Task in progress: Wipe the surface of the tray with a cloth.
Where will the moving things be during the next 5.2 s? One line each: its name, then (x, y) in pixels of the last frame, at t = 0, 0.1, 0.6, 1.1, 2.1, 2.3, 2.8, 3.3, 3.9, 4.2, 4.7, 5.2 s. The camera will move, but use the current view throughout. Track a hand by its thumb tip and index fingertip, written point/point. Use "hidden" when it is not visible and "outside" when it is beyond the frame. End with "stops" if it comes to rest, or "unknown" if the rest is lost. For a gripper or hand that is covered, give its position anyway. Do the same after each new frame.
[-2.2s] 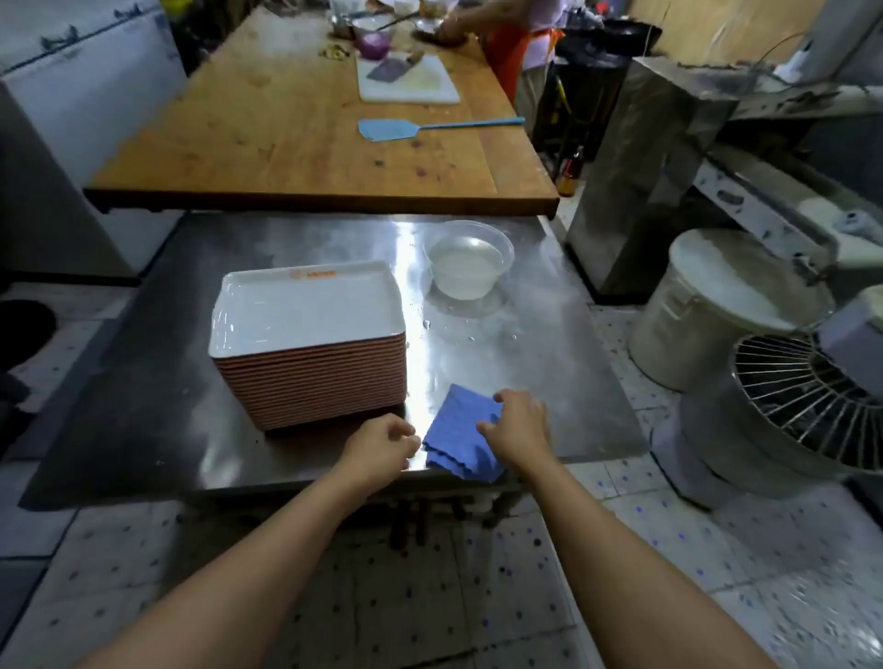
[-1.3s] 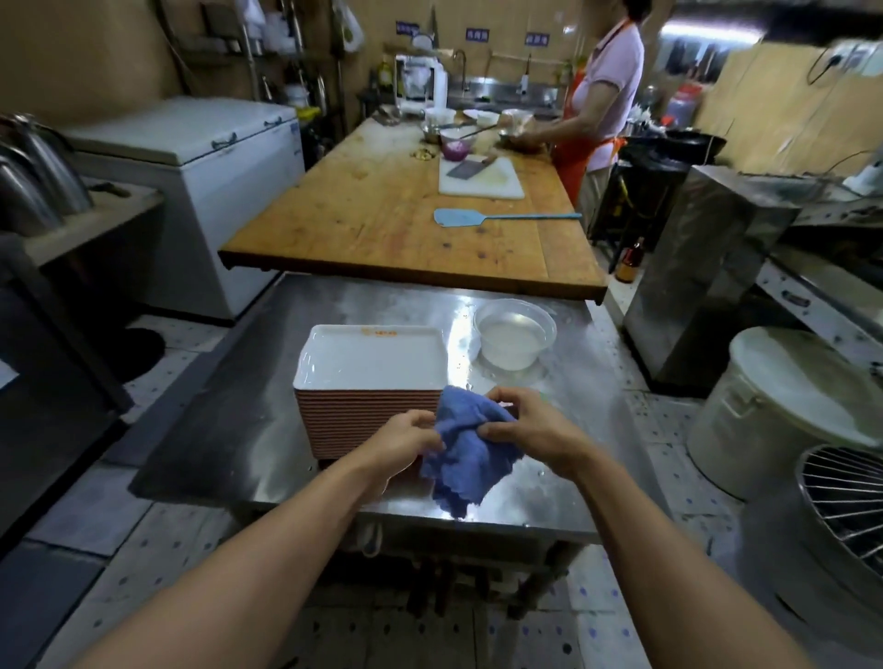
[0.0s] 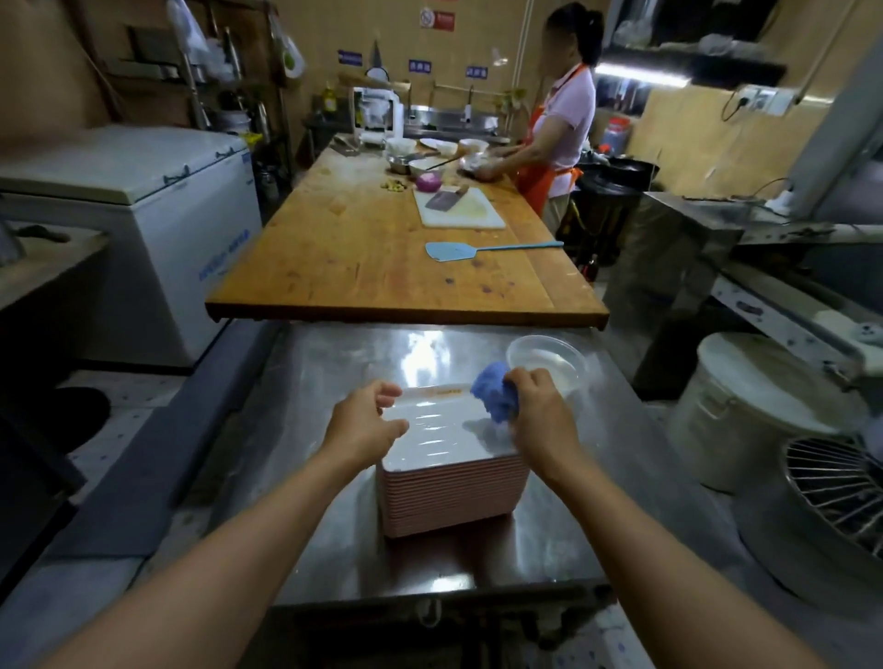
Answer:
blue cloth: (495, 390) (485, 413) (481, 408) (400, 408) (488, 433) (477, 396) (399, 447) (463, 450) (534, 413) (554, 415) (572, 395) (491, 285)
red and white rectangular tray: (444, 428) (444, 428) (444, 428) (444, 428) (444, 428) (444, 428) (444, 428) (444, 428) (444, 428) (454, 424) (471, 394) (447, 377)
left hand: (404, 421)/(400, 392) (399, 428)/(392, 395) (378, 448)/(386, 417) (380, 453)/(383, 410) (383, 458)/(381, 414) (380, 461)/(382, 410) (381, 455)/(382, 409) (383, 454)/(384, 413) (456, 447)/(449, 429) (464, 450)/(461, 449) (468, 384)/(460, 384) (406, 350)/(417, 358)
right hand: (511, 409)/(510, 387) (491, 430)/(496, 417) (497, 417)/(492, 414) (412, 416)/(403, 399) (514, 436)/(498, 422) (490, 396)/(487, 390) (410, 438)/(390, 435) (494, 452)/(470, 441) (557, 423)/(547, 419) (575, 426)/(562, 421) (585, 394)/(569, 382) (499, 303)/(497, 286)

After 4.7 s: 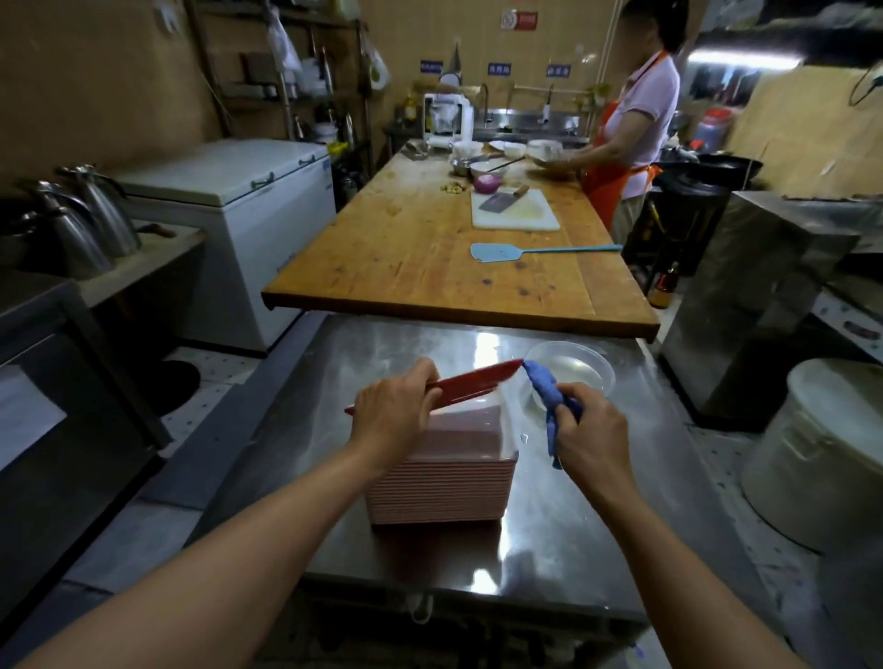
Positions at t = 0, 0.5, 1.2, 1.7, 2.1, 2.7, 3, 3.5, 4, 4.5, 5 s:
blue cloth: (550, 400) (435, 275) (458, 267) (459, 326) (486, 325) (458, 280) (432, 259) (444, 301) (323, 334) (319, 334) (312, 345)
red and white rectangular tray: (444, 389) (397, 367) (380, 349) (397, 302) (406, 302) (392, 321) (375, 311) (354, 330) (358, 327) (257, 350) (189, 375)
left hand: (435, 377)/(428, 376) (358, 335)/(364, 343) (328, 320)/(342, 321) (340, 293)/(346, 290) (368, 289)/(356, 267) (368, 279)/(375, 245) (336, 278)/(339, 255) (313, 309)/(310, 296) (313, 309)/(307, 314) (216, 338)/(207, 340) (175, 379)/(157, 360)
right hand: (563, 401)/(550, 387) (442, 294)/(442, 276) (457, 275)/(470, 263) (442, 329)/(476, 313) (459, 323)/(494, 286) (443, 298)/(453, 250) (435, 281)/(442, 242) (434, 329)/(443, 290) (309, 379)/(328, 320) (317, 343)/(312, 323) (324, 344)/(310, 349)

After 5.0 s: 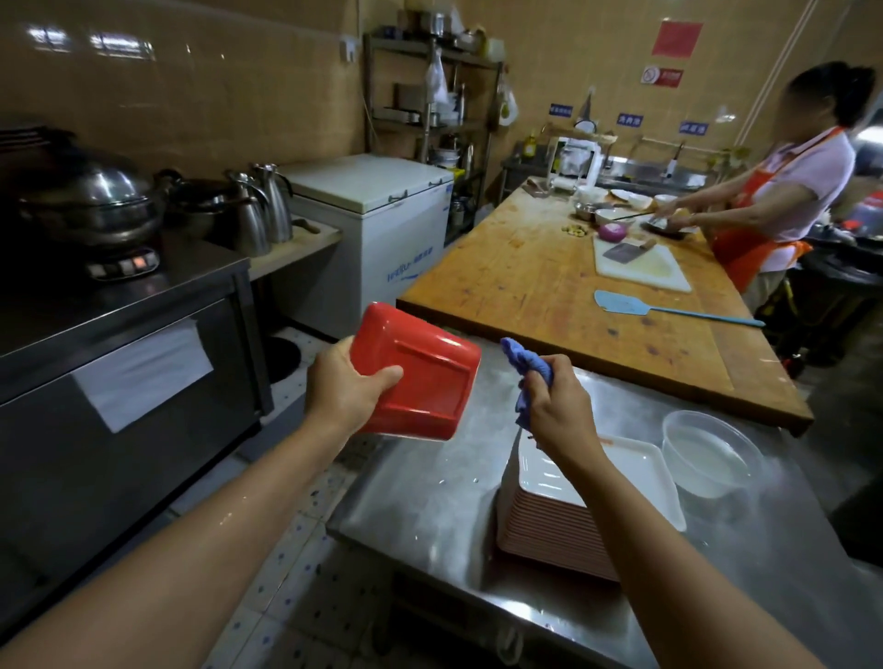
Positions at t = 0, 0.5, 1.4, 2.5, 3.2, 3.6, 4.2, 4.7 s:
blue cloth: (526, 372) (519, 407) (570, 440) (534, 434) (641, 477) (572, 486) (622, 499) (674, 507)
red and white rectangular tray: (413, 374) (431, 452) (422, 478) stops
left hand: (402, 375)/(388, 355) (414, 477)/(425, 469) (433, 548)/(424, 516) (518, 479)/(519, 441) (518, 478)/(519, 445) (516, 477)/(521, 445) (514, 470)/(527, 447) (563, 469)/(554, 440)
right hand: (533, 373)/(527, 376) (526, 404)/(520, 402) (577, 429)/(572, 424) (541, 454)/(536, 434) (650, 485)/(645, 483) (570, 507)/(567, 489) (650, 535)/(630, 504) (701, 526)/(694, 513)

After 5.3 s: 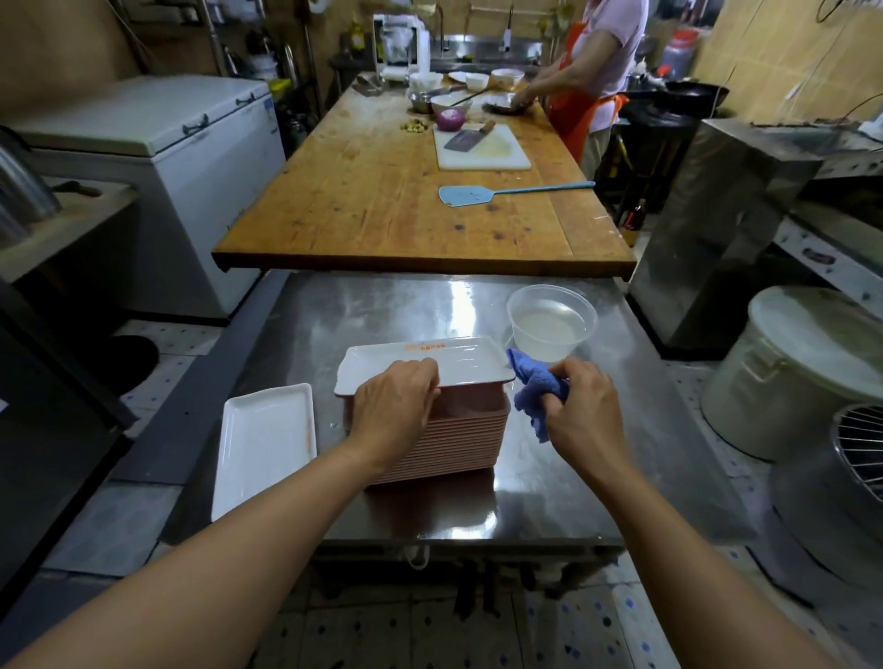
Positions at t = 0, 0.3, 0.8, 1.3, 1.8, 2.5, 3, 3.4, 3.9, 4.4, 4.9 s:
blue cloth: (534, 389) (529, 363) (395, 249) (399, 247) (422, 303) (450, 320) (333, 216) (423, 240) (369, 286) (286, 307) (216, 322)
red and white rectangular tray: (425, 366) (430, 333) (361, 342) (351, 346) (359, 275) (352, 325) (357, 312) (312, 299) (306, 284) (247, 306) (185, 329)
left hand: (435, 384)/(428, 385) (420, 321)/(414, 321) (321, 300)/(327, 306) (285, 300)/(298, 302) (275, 254)/(285, 250) (315, 262)/(319, 199) (308, 269)/(309, 218) (240, 271)/(245, 242) (272, 265)/(258, 270) (205, 291)/(207, 305) (141, 325)/(120, 330)
right hand: (548, 388)/(547, 384) (540, 357)/(542, 353) (402, 290)/(396, 236) (421, 262)/(409, 236) (414, 297)/(441, 271) (425, 331)/(445, 264) (326, 248)/(320, 173) (430, 261)/(421, 219) (356, 338)/(348, 281) (286, 344)/(282, 297) (233, 357)/(219, 321)

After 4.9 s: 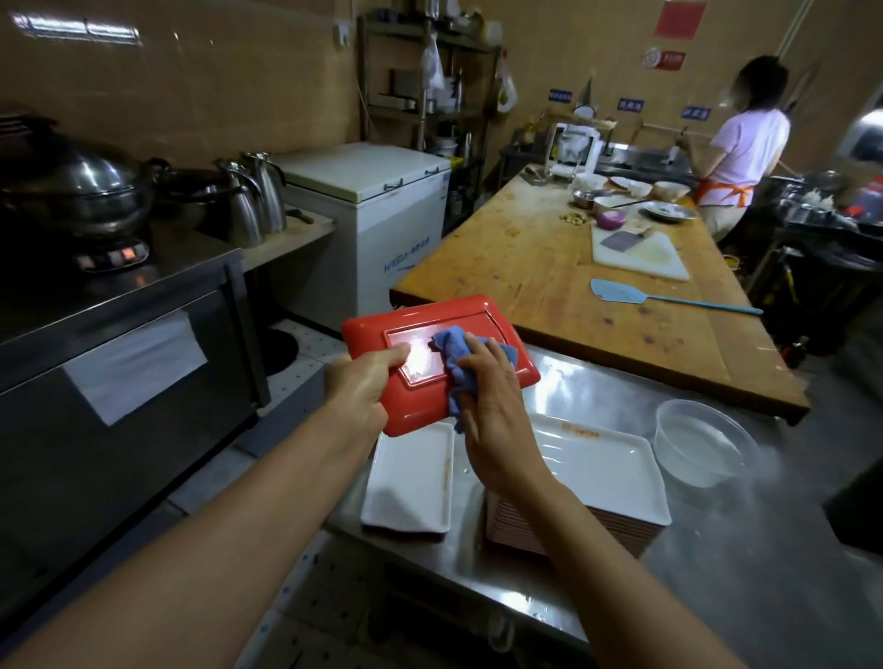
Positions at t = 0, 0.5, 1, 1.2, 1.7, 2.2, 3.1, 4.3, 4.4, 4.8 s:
blue cloth: (459, 361) (497, 371) (521, 405) (530, 410) (548, 423) (557, 433) (532, 425) (525, 469) (522, 468) (524, 429)
red and white rectangular tray: (435, 360) (402, 377) (416, 447) (414, 456) (410, 478) (411, 470) (413, 462) stops
red and white rectangular tray: (586, 466) (586, 466) (586, 466) (586, 466) (586, 466) (586, 466) (586, 466) (586, 466) (586, 466) (587, 440)
left hand: (413, 349)/(389, 347) (392, 383)/(382, 367) (400, 497)/(413, 487) (398, 517)/(412, 509) (419, 535)/(411, 516) (433, 542)/(411, 512) (507, 460)/(507, 434) (497, 453)/(514, 434) (495, 453)/(514, 431) (512, 461)/(508, 437)
right hand: (465, 393)/(459, 361) (504, 376)/(497, 367) (526, 408)/(521, 401) (535, 415)/(529, 406) (551, 417)/(549, 412) (561, 426)/(559, 418) (533, 446)/(529, 426) (526, 484)/(518, 483) (524, 472)/(518, 474) (526, 439)/(522, 418)

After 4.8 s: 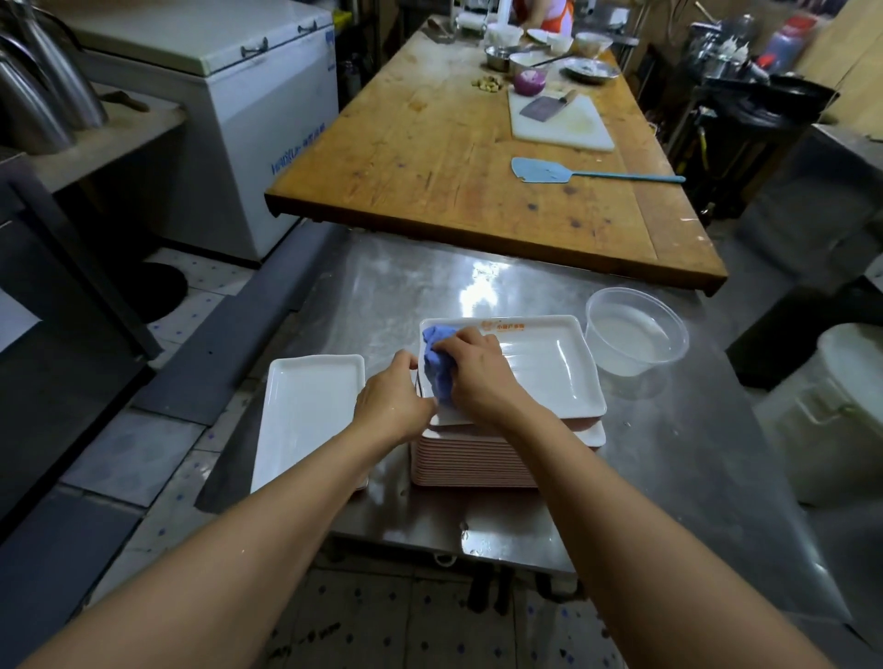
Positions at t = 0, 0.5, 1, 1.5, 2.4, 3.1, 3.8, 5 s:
blue cloth: (439, 357) (538, 358) (527, 413) (603, 401) (687, 374) (569, 168) (634, 238) (628, 252)
red and white rectangular tray: (512, 368) (500, 376) (505, 381) (514, 390) (554, 361) (528, 340) (559, 263) (548, 295)
left hand: (428, 400)/(421, 370) (416, 397)/(419, 371) (415, 398)/(412, 370) (491, 408)/(473, 373) (531, 338)/(515, 341) (449, 267)/(471, 297) (445, 229)/(485, 248) (544, 208)/(526, 179)
right hand: (443, 370)/(437, 344) (536, 379)/(545, 348) (556, 425)/(537, 426) (626, 414)/(606, 415) (719, 380)/(692, 349) (571, 197)/(571, 112) (632, 249)/(665, 197) (611, 279)/(649, 180)

